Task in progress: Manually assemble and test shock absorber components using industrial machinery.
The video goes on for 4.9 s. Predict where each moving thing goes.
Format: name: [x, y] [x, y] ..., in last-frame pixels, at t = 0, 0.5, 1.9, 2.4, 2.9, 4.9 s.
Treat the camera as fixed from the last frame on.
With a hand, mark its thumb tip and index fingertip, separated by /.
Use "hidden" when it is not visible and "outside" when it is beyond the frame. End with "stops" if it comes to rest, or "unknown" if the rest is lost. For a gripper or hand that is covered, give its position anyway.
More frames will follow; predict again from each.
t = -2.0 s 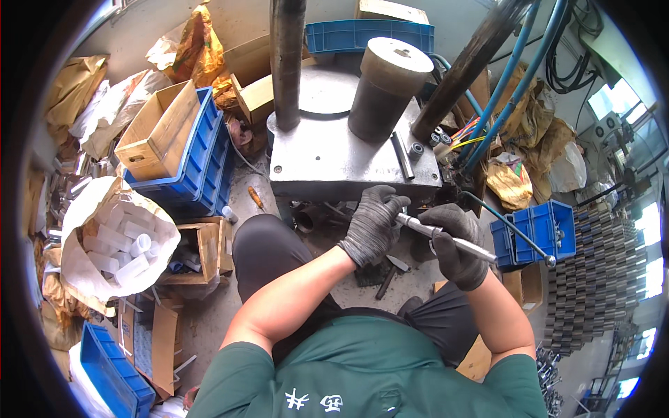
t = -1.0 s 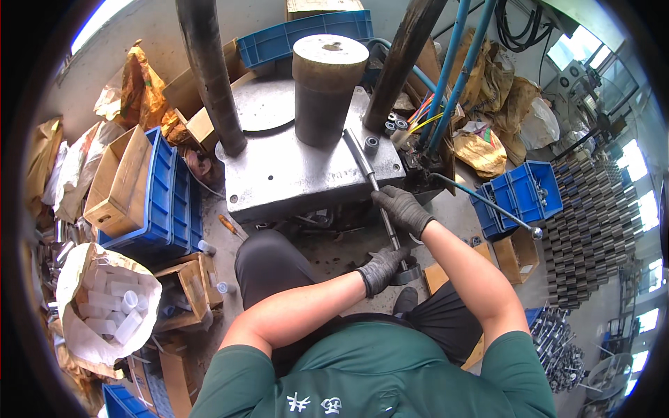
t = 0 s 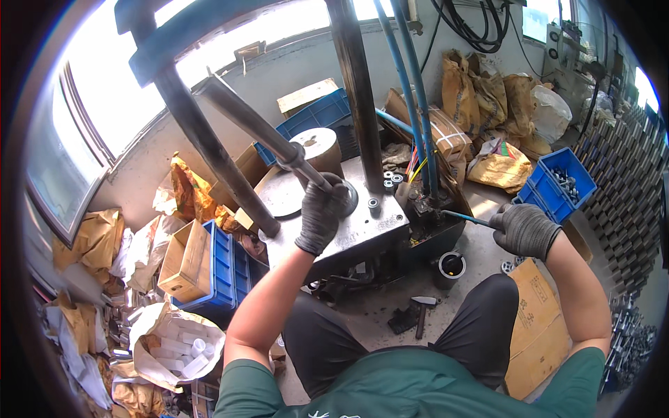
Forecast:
steel shaft with gear wheel: [316, 180] [283, 111] [297, 114] [298, 115] stops
steel sleeve tube: [245, 115] [248, 61] [276, 47] [275, 46] [273, 48] [273, 58]
blue press lever with ball knob: [478, 220] [472, 220] [471, 228] [472, 245] [471, 240] [469, 240]
left hand: [344, 188]/[339, 183] [303, 120]/[302, 120] [280, 72]/[288, 71] [278, 73]/[286, 70] [280, 76]/[288, 75] [287, 103]/[294, 105]
right hand: [500, 232]/[500, 226] [486, 236]/[487, 228] [493, 260]/[487, 252] [490, 297]/[489, 291] [492, 285]/[489, 278] [492, 288]/[494, 283]

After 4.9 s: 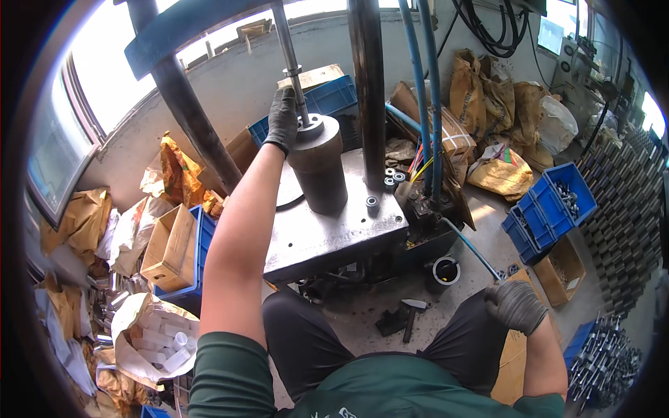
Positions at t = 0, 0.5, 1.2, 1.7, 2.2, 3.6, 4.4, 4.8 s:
steel sleeve tube: [284, 37] [294, 40] [292, 46] [295, 53] [297, 58] [300, 64] [293, 58] [293, 58]
blue press lever with ball knob: [474, 252] [479, 193] [472, 253] [471, 250] [473, 243] [473, 234] [483, 179] [481, 184]
left hand: [295, 85]/[302, 89] [304, 94]/[314, 103] [304, 95]/[312, 103] [302, 104]/[314, 101] [308, 108]/[317, 107] [303, 107]/[314, 108] [375, 205]/[371, 197] [368, 219]/[363, 217]
right hand: [493, 305]/[495, 300] [494, 136]/[493, 127] [490, 304]/[493, 303] [489, 307]/[491, 302] [498, 286]/[494, 277] [504, 255]/[501, 247] [481, 110]/[485, 107] [479, 114]/[479, 114]

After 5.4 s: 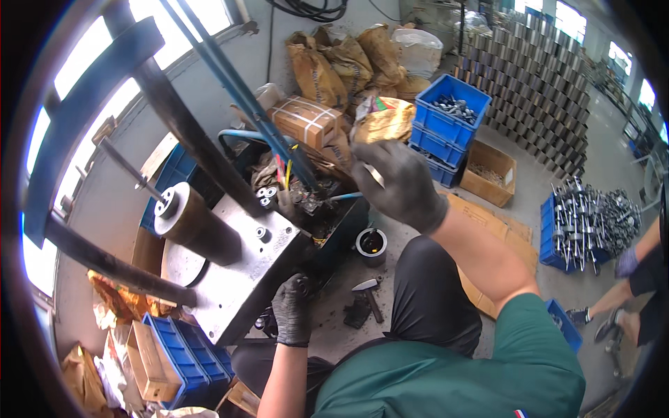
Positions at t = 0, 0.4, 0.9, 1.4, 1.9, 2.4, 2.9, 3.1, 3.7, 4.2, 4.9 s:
steel shaft with gear wheel: [153, 192] [153, 192] [158, 186] [148, 185] [149, 188] [158, 181] [158, 177] [162, 173] stops
steel sleeve tube: [121, 161] [121, 161] [123, 152] [94, 171] [85, 191] [91, 175] [95, 152] [102, 135] [115, 119] stops
blue press lever with ball knob: [348, 195] [356, 206] [356, 206] [356, 206] [318, 213] [325, 175] [320, 165] [322, 163] [335, 204] [355, 213] [364, 217]
small metal ring: hidden [284, 273] [221, 199] [188, 189] hidden hidden hidden hidden hidden hidden hidden
left hand: [290, 280]/[300, 278] [271, 267]/[288, 265] [143, 160]/[150, 166] [122, 172]/[140, 176] [115, 180]/[134, 177] [117, 174]/[134, 174] [118, 158]/[138, 161] [123, 145]/[143, 152] [136, 131]/[151, 140] stops
right hand: [354, 171]/[351, 155] [287, 281]/[269, 269] [222, 212]/[223, 204] [194, 191]/[194, 184] [334, 224]/[327, 214] [310, 124]/[300, 108] [285, 110]/[299, 106] [281, 116]/[300, 104] [359, 195]/[357, 175] [406, 239]/[402, 234] [419, 251]/[411, 246]

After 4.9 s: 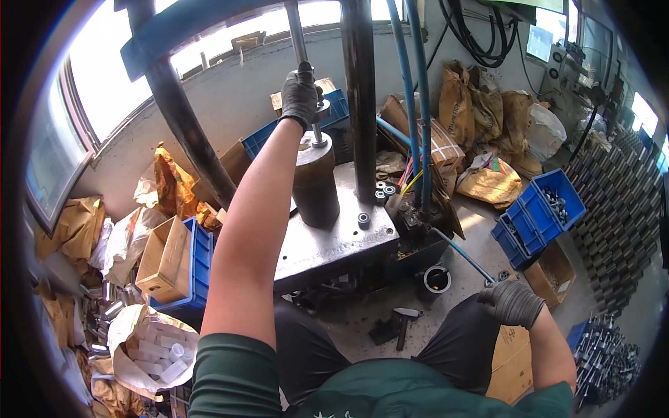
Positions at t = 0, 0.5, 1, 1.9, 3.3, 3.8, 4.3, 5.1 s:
steel shaft with gear wheel: [313, 110] [314, 111] [314, 110] [314, 111] [293, 125] [315, 240] [345, 266] [523, 341]
steel sleeve tube: [296, 33] [298, 35] [296, 34] [297, 35] [229, 88] [327, 261] [362, 289] [329, 254]
blue press lever with ball knob: [465, 256] [467, 208] [465, 255] [465, 254] [476, 204] [479, 218] [470, 244] [470, 244]
left hand: [303, 59]/[313, 80] [302, 61]/[312, 79] [304, 60]/[314, 81] [303, 60]/[314, 82] [262, 101]/[284, 109] [301, 228]/[319, 228] [331, 246]/[350, 251] [389, 287]/[389, 286]
right hand: [489, 305]/[483, 298] [483, 158]/[480, 143] [482, 301]/[480, 293] [485, 299]/[481, 292] [465, 139]/[466, 137] [486, 165]/[489, 160] [471, 259]/[455, 262] [543, 364]/[518, 348]

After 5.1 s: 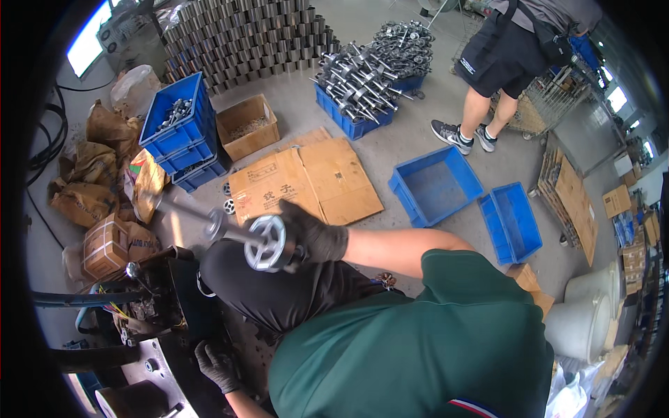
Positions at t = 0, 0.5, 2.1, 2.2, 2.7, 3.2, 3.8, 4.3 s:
steel shaft with gear wheel: [240, 234] [426, 179] hidden hidden hidden hidden hidden hidden
steel sleeve tube: [187, 393] [171, 410] stops
left hand: [206, 345]/[207, 341] [230, 343]/[233, 343] outside [418, 405]/[422, 403] [464, 372]/[469, 369] [458, 377]/[460, 371] [409, 414]/[411, 411] outside
right hand: [283, 199]/[255, 233] [434, 182]/[428, 181] [215, 209]/[214, 207] [194, 235]/[192, 235] [198, 221]/[201, 221] [201, 239]/[203, 236] [190, 307]/[188, 305] [159, 364]/[149, 361]

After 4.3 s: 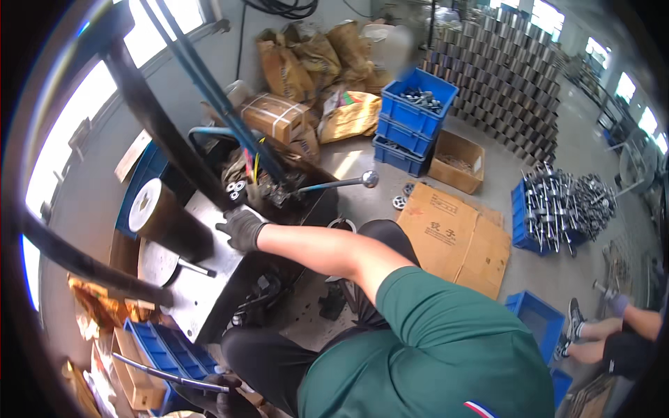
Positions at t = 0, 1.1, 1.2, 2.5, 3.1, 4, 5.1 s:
plain steel shaft: [172, 376] [276, 251] [276, 250] [286, 266] [285, 266] [279, 298] [282, 295]
flattened printed cardboard sheet: [452, 240] [452, 240] [452, 240] [452, 240] [452, 240] [452, 240] [468, 181]
left hand: [218, 391]/[194, 373] [292, 301]/[291, 286] [290, 300]/[287, 283] [289, 298]/[286, 286] [288, 296]/[286, 283] [300, 291]/[300, 283] [298, 297]/[297, 291]
right hand: [233, 239]/[224, 226] [279, 203]/[274, 202] [281, 202]/[277, 200] [281, 204]/[281, 200] [281, 205]/[280, 204] [451, 238]/[448, 238] [510, 224]/[506, 217]

